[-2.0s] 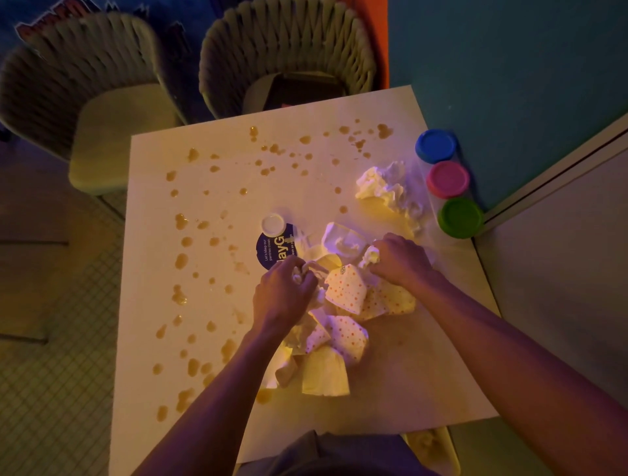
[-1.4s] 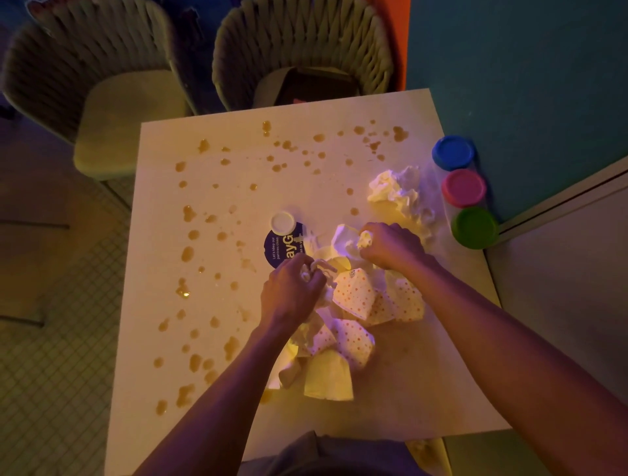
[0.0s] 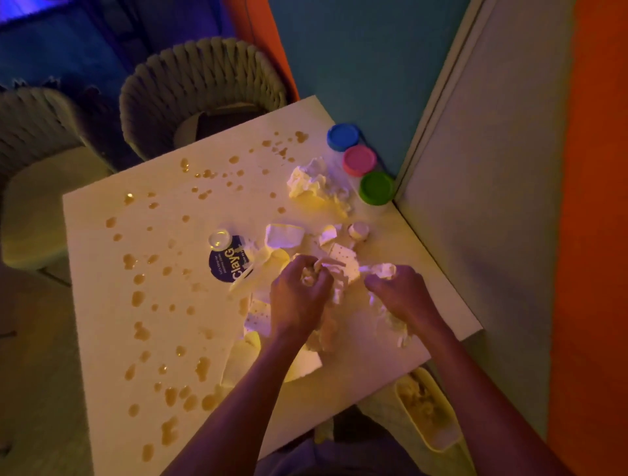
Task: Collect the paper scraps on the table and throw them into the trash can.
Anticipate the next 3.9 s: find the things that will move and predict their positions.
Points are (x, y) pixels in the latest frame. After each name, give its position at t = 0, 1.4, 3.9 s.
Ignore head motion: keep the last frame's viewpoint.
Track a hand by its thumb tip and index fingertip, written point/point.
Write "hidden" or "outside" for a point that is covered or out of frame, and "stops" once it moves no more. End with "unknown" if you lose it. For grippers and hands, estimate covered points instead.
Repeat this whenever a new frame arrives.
crumpled paper scraps: (322, 277) outside (425, 402)
crumpled white tissue strip: (385, 290) outside (425, 418)
left hand: (324, 268)/(324, 267) outside (427, 410)/(429, 402)
right hand: (367, 279)/(365, 284) outside (427, 408)/(438, 408)

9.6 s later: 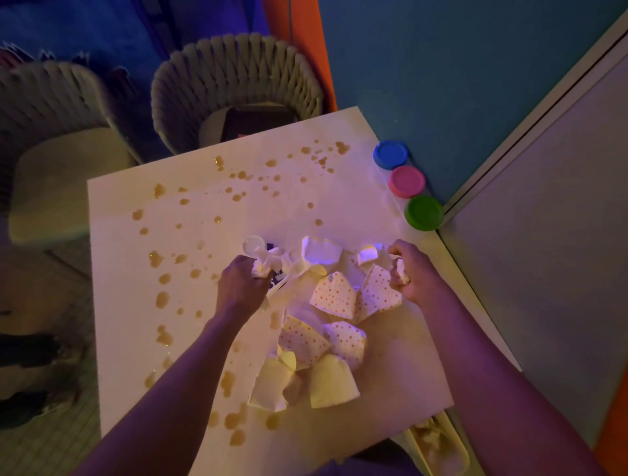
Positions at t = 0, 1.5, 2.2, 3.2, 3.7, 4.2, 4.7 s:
large crumpled white tissue: (269, 262) (304, 277) (296, 295) (256, 270) (271, 252) (266, 268) (284, 310)
small crumpled white tissue: (399, 270) (388, 251) hidden hidden hidden hidden hidden
dotted paper cup scrap: (365, 305) (365, 305) (365, 305) (343, 333) (340, 329) (369, 364) (389, 395)
left hand: (272, 263)/(264, 282) (312, 283)/(302, 286) (311, 308)/(294, 304) (256, 279)/(256, 272) (272, 252)/(268, 245) (267, 276)/(266, 262) (291, 310)/(284, 300)
right hand: (389, 256)/(391, 255) (391, 255)/(401, 244) (381, 273)/(391, 261) (337, 317)/(328, 318) (328, 299)/(331, 312) (353, 344)/(355, 345) (383, 376)/(388, 386)

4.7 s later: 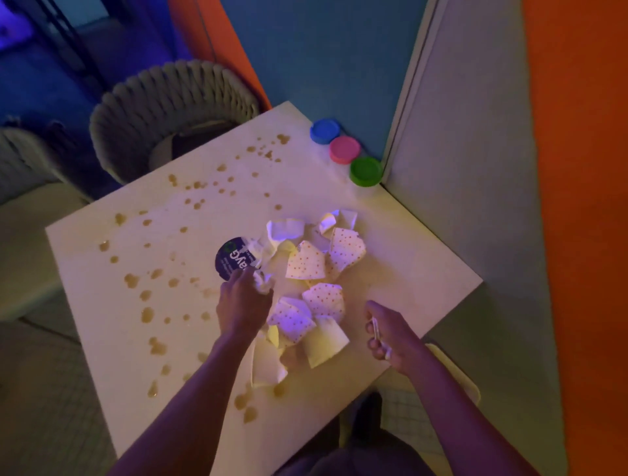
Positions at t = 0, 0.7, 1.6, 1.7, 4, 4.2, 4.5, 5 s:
large crumpled white tissue: (262, 282) (401, 305) (523, 438) (519, 443) (465, 391) stops
dotted paper cup scrap: (377, 333) (458, 375) hidden hidden hidden hidden hidden hidden
left hand: (269, 280)/(261, 275) (398, 310)/(393, 298) (550, 472)/(501, 424) (529, 456)/(496, 424) unknown
right hand: (363, 312)/(369, 318) (451, 339)/(455, 351) outside outside (456, 386)/(457, 383) (468, 395)/(471, 387) (492, 410)/(492, 398) (529, 438)/(524, 416)

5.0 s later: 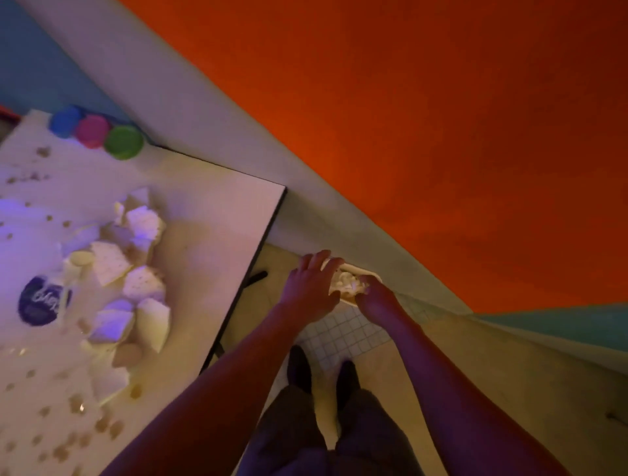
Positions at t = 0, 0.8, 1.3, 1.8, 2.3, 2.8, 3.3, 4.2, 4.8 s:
plain paper cup scrap: (153, 323) (153, 323) (153, 323) (151, 325) (143, 329) (116, 330) (101, 323) (87, 314) (115, 284)
dotted paper cup scrap: (111, 326) (111, 326) (111, 326) (126, 339) (112, 380) (136, 371) (132, 369) (147, 377) (129, 362)
torn paper cup with base: (110, 371) (110, 371) (110, 371) (110, 371) hidden hidden hidden (106, 351) (101, 355)
white paper cup scrap: (119, 306) (119, 306) (119, 306) (119, 306) (119, 306) (119, 306) (114, 337) (115, 326) (139, 303)
left hand: (337, 293)/(340, 258) (134, 368)/(106, 344) (87, 334)/(65, 335) (91, 340)/(77, 329) (74, 372)/(86, 364) (102, 376)/(100, 370) (103, 375)/(78, 359) (135, 349)/(72, 357) (104, 348)/(90, 358)
right hand: (359, 293)/(358, 278) (203, 322)/(203, 297) (154, 320)/(170, 290) (158, 319)/(163, 303) (146, 316)/(158, 312) (124, 321)/(124, 314) (98, 318)/(117, 293) (82, 320)/(97, 294) (111, 289)/(122, 272)

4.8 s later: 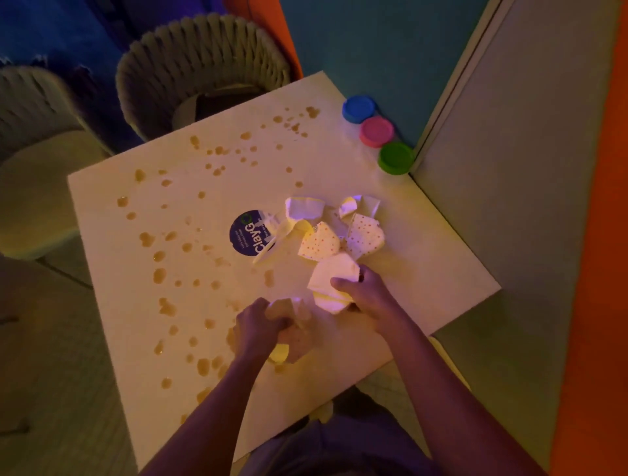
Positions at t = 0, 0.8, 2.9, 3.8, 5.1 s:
plain paper cup scrap: (334, 278) (461, 408) (437, 374) (459, 394) hidden
dotted paper cup scrap: (293, 339) (405, 385) hidden hidden hidden
torn paper cup with base: (282, 319) (406, 361) hidden hidden hidden
white paper cup scrap: (331, 299) (439, 407) hidden hidden hidden
left hand: (290, 318)/(275, 315) (413, 372)/(404, 355) (435, 361)/(430, 354) (436, 392)/(448, 374) (347, 326)/(349, 294)
right hand: (332, 282)/(340, 269) (459, 409)/(477, 398) (441, 380)/(449, 376) (458, 403)/(469, 392) (403, 316)/(407, 295)

